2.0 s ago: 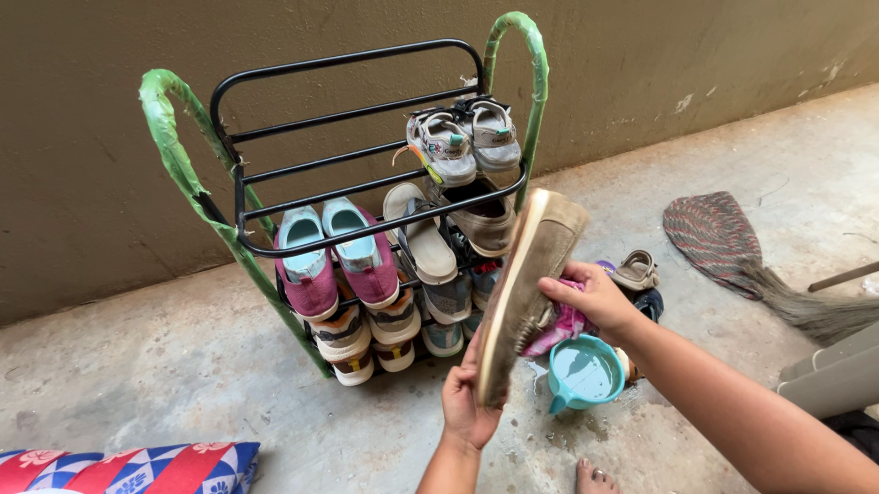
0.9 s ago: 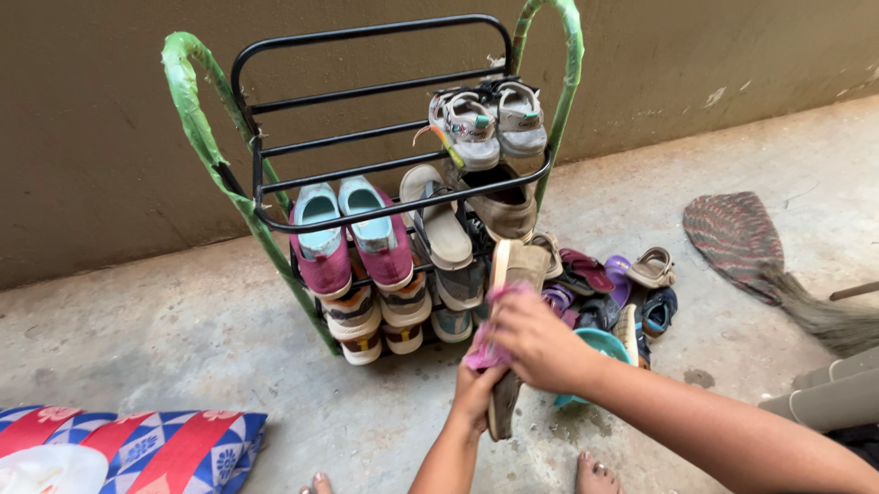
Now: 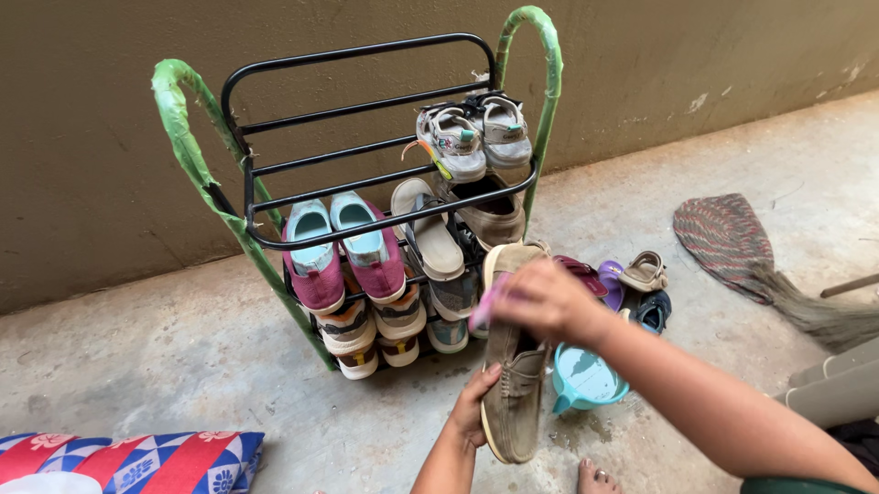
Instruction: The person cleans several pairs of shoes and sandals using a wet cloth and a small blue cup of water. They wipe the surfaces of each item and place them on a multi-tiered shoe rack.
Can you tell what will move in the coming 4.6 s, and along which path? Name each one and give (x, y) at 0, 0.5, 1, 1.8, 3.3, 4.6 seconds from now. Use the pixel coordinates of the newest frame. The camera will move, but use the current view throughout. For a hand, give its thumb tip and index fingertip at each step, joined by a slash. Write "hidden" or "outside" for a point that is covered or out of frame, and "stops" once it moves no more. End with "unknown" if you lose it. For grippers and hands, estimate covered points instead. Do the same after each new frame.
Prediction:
tan suede loafer: (514, 357) (507, 354) (515, 364) (500, 339) (469, 325) (452, 339)
pink cloth: (488, 305) (479, 367) (519, 270) (464, 376) (490, 370) (490, 370)
left hand: (497, 366)/(524, 359) (478, 353)/(514, 353) (488, 361)/(521, 348) (475, 339)/(509, 330) (439, 328)/(484, 314) (477, 362)/(489, 337)
right hand: (508, 310)/(491, 308) (498, 362)/(477, 358) (533, 281)/(512, 268) (498, 385)/(475, 380) (515, 378)/(495, 369) (511, 378)/(495, 373)

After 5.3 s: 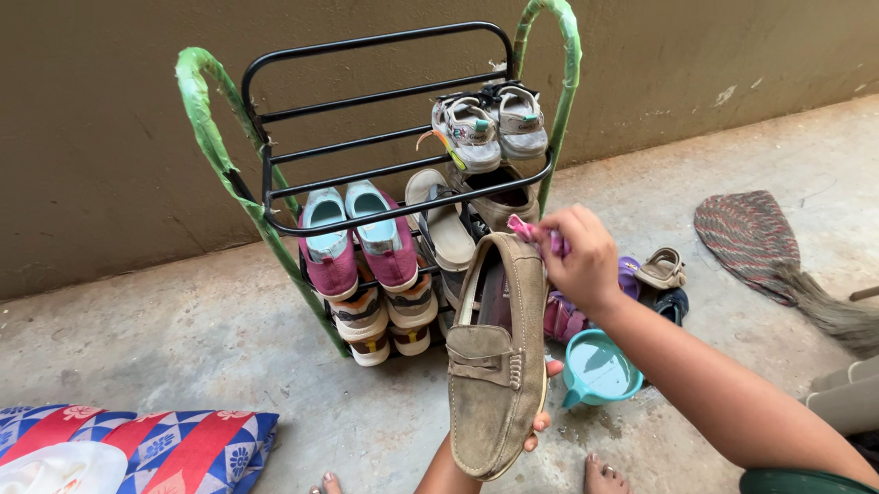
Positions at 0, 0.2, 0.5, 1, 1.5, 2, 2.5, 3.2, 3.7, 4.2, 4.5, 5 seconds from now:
tan suede loafer: (496, 354) (484, 345) (479, 339) (501, 366) (496, 266) (465, 229) (446, 190) (434, 196) (440, 187) (433, 202) stops
pink cloth: (538, 236) (537, 287) (535, 353) (547, 334) (558, 318) (497, 311) (469, 281) (473, 273) (479, 244) (468, 258) (464, 266) (481, 290)
left hand: (466, 349)/(544, 349) (459, 344)/(522, 341) (464, 337)/(518, 344) (466, 339)/(517, 353) (422, 315)/(471, 289) (483, 274)/(436, 245) (445, 239)/(419, 214) (432, 249)/(409, 226) (487, 235)/(468, 213) (462, 275)/(444, 246) (456, 281)/(448, 261) (448, 274)/(429, 250)
right hand: (539, 232)/(548, 233) (523, 284)/(531, 281) (517, 356)/(536, 357) (602, 331)/(533, 311) (553, 317)/(572, 288) (494, 313)/(480, 257) (471, 280)/(443, 246) (464, 276)/(461, 233) (467, 249)/(459, 207) (464, 262)/(451, 216) (459, 272)/(451, 223) (471, 294)/(465, 254)

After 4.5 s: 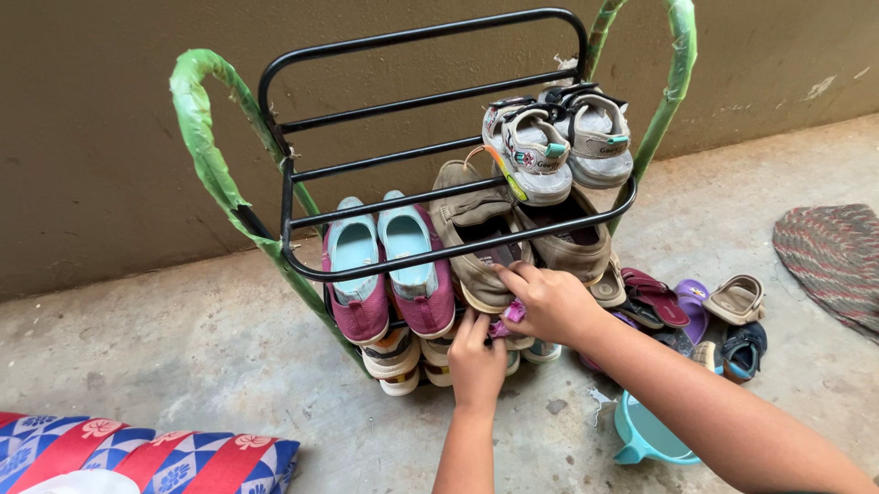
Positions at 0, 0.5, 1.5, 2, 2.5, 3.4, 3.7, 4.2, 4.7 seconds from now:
pink cloth: (510, 317) (531, 352) (581, 302) (577, 294) (584, 308) (593, 304) (530, 326) (517, 324) (517, 333)
left hand: (498, 330)/(490, 305) (492, 331)/(469, 301) (535, 299)/(517, 281) (516, 296)/(516, 261) (527, 299)/(503, 252) (475, 261)/(451, 233) (494, 210)/(466, 190) (517, 237)/(489, 202) (514, 232)/(489, 206)
right hand: (503, 323)/(496, 264) (518, 353)/(514, 308) (569, 288)/(594, 233) (568, 284)/(592, 234) (575, 289)/(594, 228) (564, 297)/(587, 247) (509, 319)/(515, 258) (508, 314)/(507, 278) (508, 316)/(505, 284)

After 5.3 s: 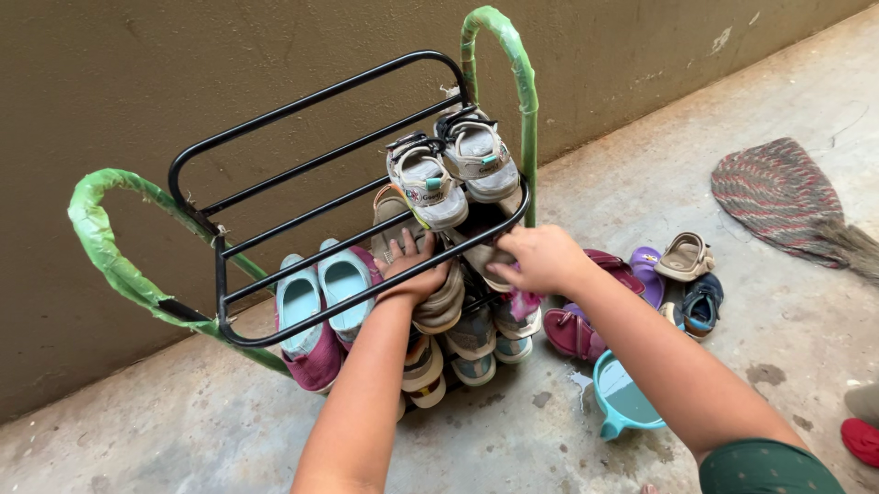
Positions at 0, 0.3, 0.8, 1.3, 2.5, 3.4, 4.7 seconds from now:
pink cloth: (522, 301) (523, 306) (529, 317) (575, 332) (585, 362) hidden (619, 339)
pink strappy sandal: (574, 333) (574, 333) (574, 333) (574, 333) (547, 390) (515, 397) (515, 397)
left hand: (451, 257)/(428, 231) (452, 257)/(433, 231) (425, 235)/(415, 229) (541, 347)/(519, 326) (495, 405)/(496, 399) (571, 374)/(567, 369) (591, 369)/(579, 356)
right hand: (492, 274)/(504, 260) (487, 282)/(491, 266) (512, 306)/(511, 259) (574, 313)/(584, 311) (579, 325)/(578, 321) (616, 385)/(603, 377) (644, 333)/(634, 326)

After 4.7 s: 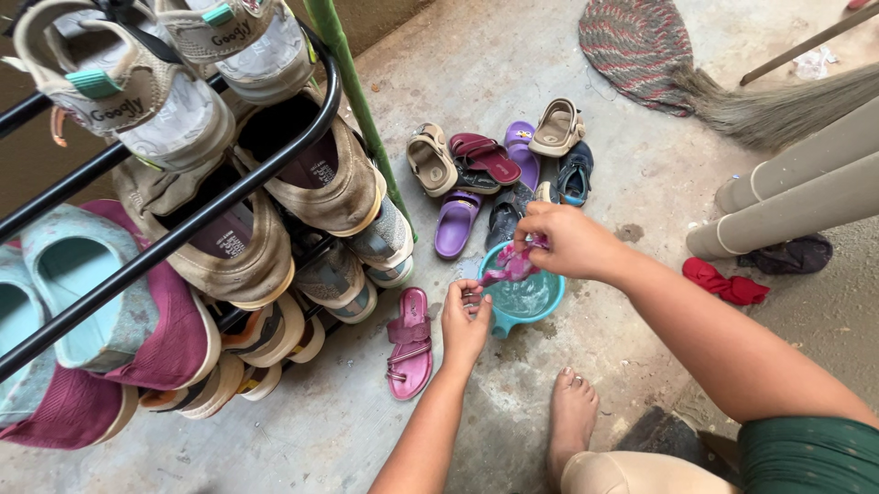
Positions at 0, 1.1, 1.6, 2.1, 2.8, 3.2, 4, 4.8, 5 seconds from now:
pink cloth: (512, 262) (515, 273) (503, 284) (517, 277) (535, 265) (505, 278) (530, 274) (528, 259) (520, 259)
left hand: (487, 298)/(474, 285) (481, 303)/(470, 288) (492, 307)/(481, 290) (507, 304)/(503, 279) (498, 269)/(494, 266) (497, 296)/(500, 299) (508, 254)/(508, 253) (531, 254)/(535, 234) (519, 250)/(522, 230)
right hand: (537, 256)/(526, 249) (543, 246)/(539, 240) (511, 286)/(503, 277) (532, 261)/(529, 254) (580, 240)/(572, 238) (524, 309)/(520, 310) (551, 283)/(536, 266) (522, 288)/(513, 265) (519, 286)/(512, 268)

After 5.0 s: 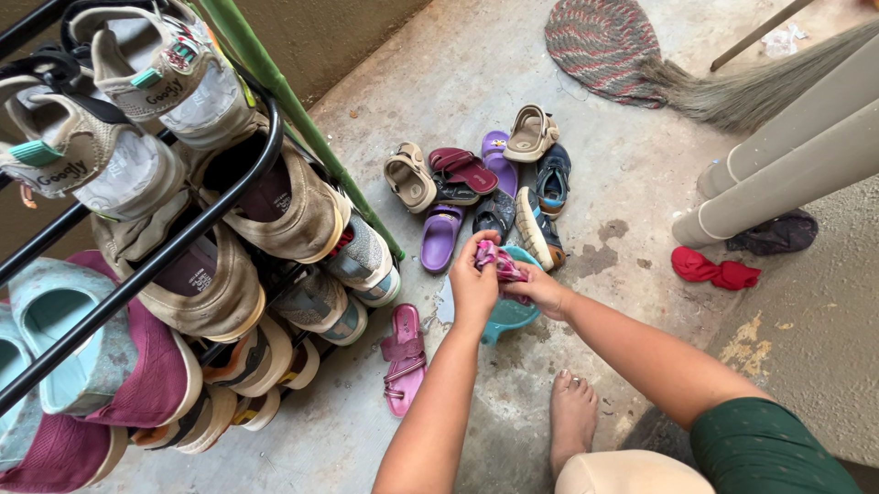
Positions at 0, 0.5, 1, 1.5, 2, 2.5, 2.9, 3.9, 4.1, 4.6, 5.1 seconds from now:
pink cloth: (499, 262) (518, 275) (518, 279) (507, 283) (510, 268) (496, 263) (503, 266) (507, 277) (508, 278) (512, 282) (515, 285)
left hand: (493, 253)/(494, 233) (534, 295)/(507, 264) (497, 288)/(498, 271) (511, 279)/(507, 262) (509, 264)/(505, 252) (499, 257)/(499, 249) (496, 250)/(496, 251) (502, 250)/(492, 255) (485, 242)/(480, 251) (492, 251)/(484, 259) (502, 252)/(499, 263)
right hand: (502, 289)/(495, 271) (524, 264)/(498, 269) (515, 272)/(504, 274) (505, 298)/(493, 276) (517, 263)/(504, 262) (517, 270)/(501, 253) (525, 279)/(508, 249) (505, 286)/(502, 269) (513, 278)/(501, 259) stops

